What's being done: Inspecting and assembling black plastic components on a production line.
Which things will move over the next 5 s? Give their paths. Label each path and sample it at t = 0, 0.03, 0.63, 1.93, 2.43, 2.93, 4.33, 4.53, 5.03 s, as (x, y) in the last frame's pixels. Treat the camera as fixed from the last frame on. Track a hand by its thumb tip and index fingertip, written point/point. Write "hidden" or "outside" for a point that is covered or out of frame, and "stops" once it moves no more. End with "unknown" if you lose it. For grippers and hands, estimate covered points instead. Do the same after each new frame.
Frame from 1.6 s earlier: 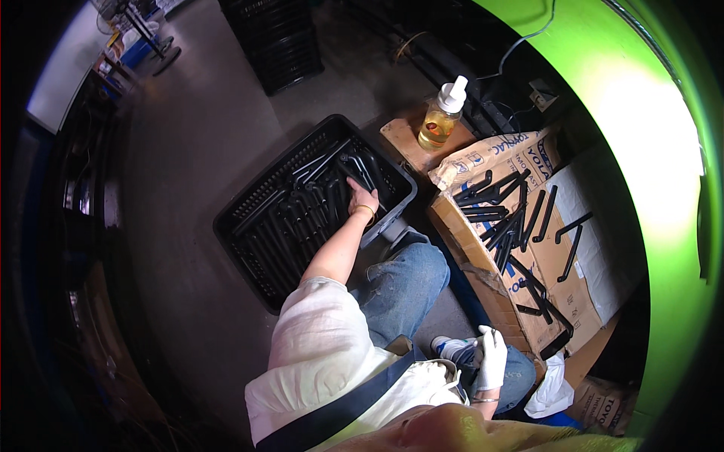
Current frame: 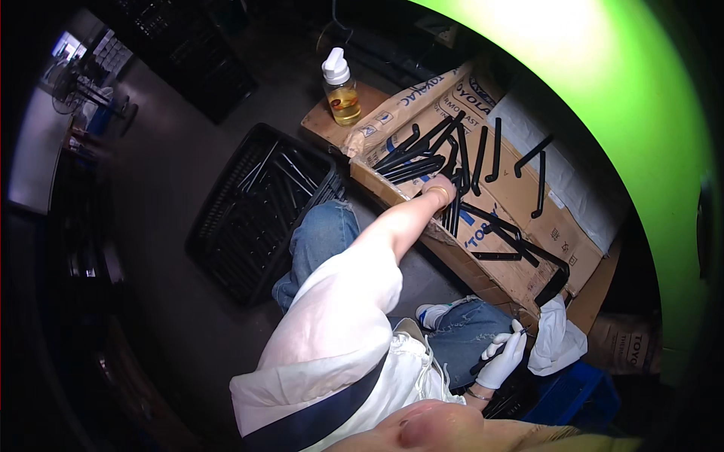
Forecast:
black bent plastic handle: (450, 167) (448, 164) (458, 258) (455, 277) (452, 284) (451, 288) (440, 243) stops
left hand: (441, 184)/(437, 184) (443, 178)/(438, 179) (419, 277)/(433, 289) (407, 271)/(430, 277) (408, 273)/(429, 283) (409, 275)/(425, 286) (406, 297)/(420, 263) (403, 302)/(420, 258) (402, 305)/(417, 260)
right hand: (521, 330)/(512, 320) (520, 330)/(512, 319) (443, 262)/(441, 268) (413, 313)/(418, 312) (413, 313)/(418, 313) (414, 313)/(416, 312) (427, 308)/(427, 307) (412, 313)/(415, 313) (408, 316)/(413, 313)

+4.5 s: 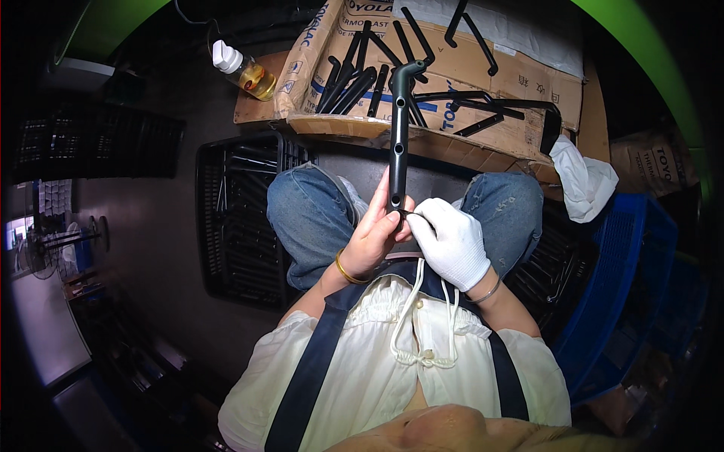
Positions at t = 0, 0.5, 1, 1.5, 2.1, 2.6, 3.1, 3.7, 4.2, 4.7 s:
black bent plastic handle: (399, 136) (402, 136) (441, 190) (437, 198) (423, 201) (403, 192) (405, 196) (401, 207) (366, 195) (356, 200)
thin black trimming knife: (416, 216) (417, 219) (513, 147) (511, 150) hidden hidden (429, 207) (406, 202) (384, 198) (372, 209)
left hand: (398, 214)/(393, 164) (400, 218)/(393, 168) (393, 233)/(408, 214) (395, 252)/(415, 210) (401, 234)/(415, 214) (405, 194)/(416, 188) (408, 196)/(415, 194) (405, 214)/(413, 209) (361, 195)/(369, 202) (364, 207)/(356, 208)
right hand: (414, 221)/(418, 219) (412, 225)/(416, 220) (496, 141)/(499, 133) (493, 141)/(483, 143) (449, 158)/(447, 160) (438, 193)/(433, 194) (426, 210)/(425, 201) (442, 186)/(444, 184) (387, 209)/(380, 204) (373, 226)/(369, 215)

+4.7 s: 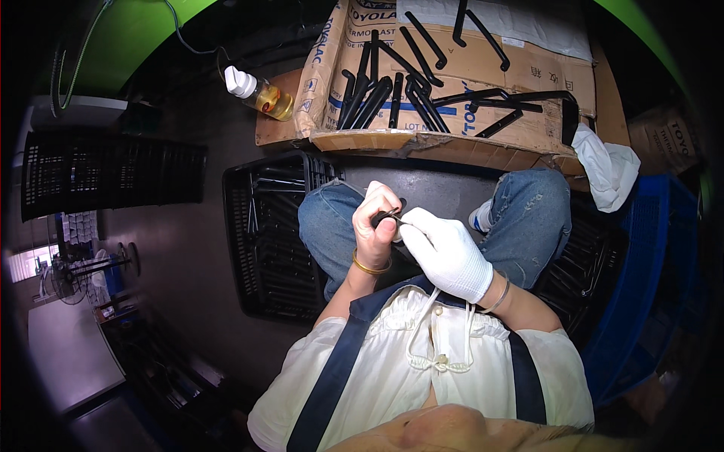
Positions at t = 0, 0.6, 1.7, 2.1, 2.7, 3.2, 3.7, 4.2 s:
black bent plastic handle: (387, 215) hidden (414, 223) (411, 192) (368, 159) (221, 160) (68, 102) (64, 113)
thin black trimming knife: (404, 223) (399, 230) (416, 184) (433, 135) hidden hidden hidden hidden
right hand: (406, 240)/(402, 229) (408, 243)/(407, 241) (403, 199)/(393, 173) (409, 147)/(406, 133) (363, 37)/(375, 0) unknown

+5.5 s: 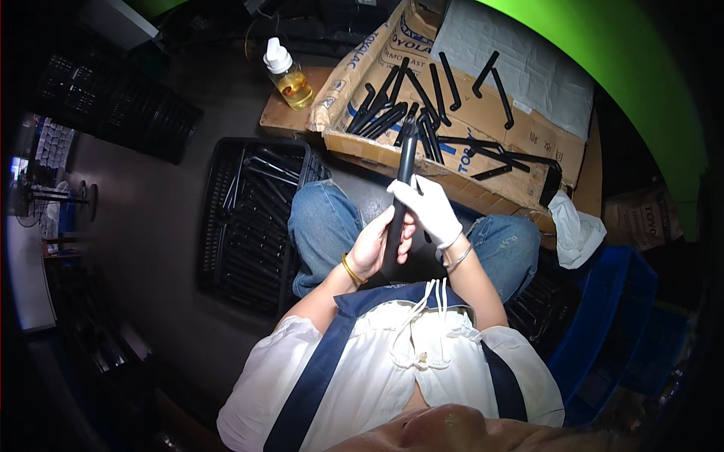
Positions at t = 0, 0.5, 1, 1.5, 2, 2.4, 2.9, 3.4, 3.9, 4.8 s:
black bent plastic handle: (404, 181) (409, 172) (417, 177) (403, 170) (410, 179) (415, 181) (424, 183) (411, 178) (410, 170) (411, 170)
thin black trimming knife: (420, 190) (426, 183) (429, 189) (410, 216) (393, 240) (392, 240) (429, 209) (420, 203) hidden hidden
left hand: (387, 207)/(408, 220) (401, 237)/(403, 214) (402, 239)/(401, 212) (376, 213)/(390, 194) (377, 219)/(393, 204) (381, 222)/(393, 207) (402, 243)/(398, 220) (392, 230)/(401, 210) (393, 235)/(389, 203) (394, 233)/(392, 205)
right hand: (393, 187)/(402, 199) (404, 177)/(397, 178) (412, 187)/(398, 193) (426, 219)/(415, 231) (402, 249)/(404, 252) (399, 247)/(398, 248) (410, 210)/(410, 206) (421, 210)/(413, 217) (402, 246)/(401, 248) (399, 247)/(400, 250)

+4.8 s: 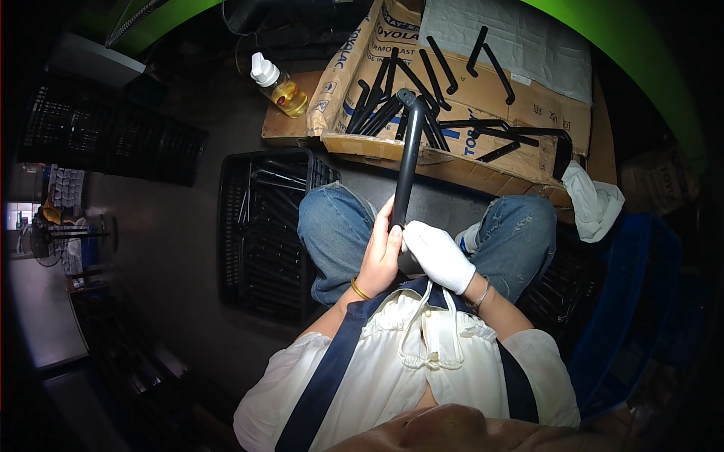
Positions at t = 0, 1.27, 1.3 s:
black bent plastic handle: (408, 162) (422, 220) (420, 220)
left hand: (399, 228)/(394, 199) (401, 241)/(418, 259) (403, 241)/(420, 257)
right hand: (405, 242)/(408, 244) (457, 166)/(446, 167) (452, 166)/(445, 167)

